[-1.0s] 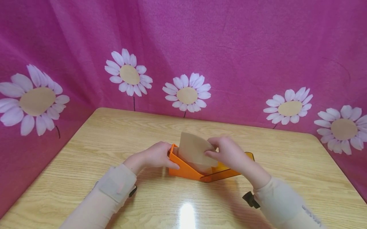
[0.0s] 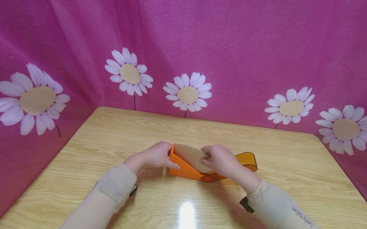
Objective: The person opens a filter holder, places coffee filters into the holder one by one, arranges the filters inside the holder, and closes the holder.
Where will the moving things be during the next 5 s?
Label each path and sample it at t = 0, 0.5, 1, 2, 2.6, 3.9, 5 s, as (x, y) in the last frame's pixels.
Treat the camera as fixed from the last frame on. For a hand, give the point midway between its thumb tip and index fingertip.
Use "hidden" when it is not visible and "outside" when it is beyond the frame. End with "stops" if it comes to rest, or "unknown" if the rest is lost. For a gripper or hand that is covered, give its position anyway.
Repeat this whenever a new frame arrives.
right hand: (205, 160) (205, 161) (203, 162) (228, 166) (237, 164) (212, 155) (193, 158)

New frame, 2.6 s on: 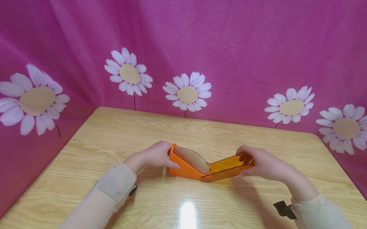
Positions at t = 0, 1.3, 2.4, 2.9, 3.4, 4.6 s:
orange filter holder with translucent lid: (192, 169) (193, 167) (188, 164) (186, 163) (186, 162) (207, 136)
left hand: (182, 162) (182, 162) (182, 162) (183, 162) (184, 160) (206, 132)
right hand: (237, 164) (212, 154) (193, 158) (191, 158) (191, 156) (213, 131)

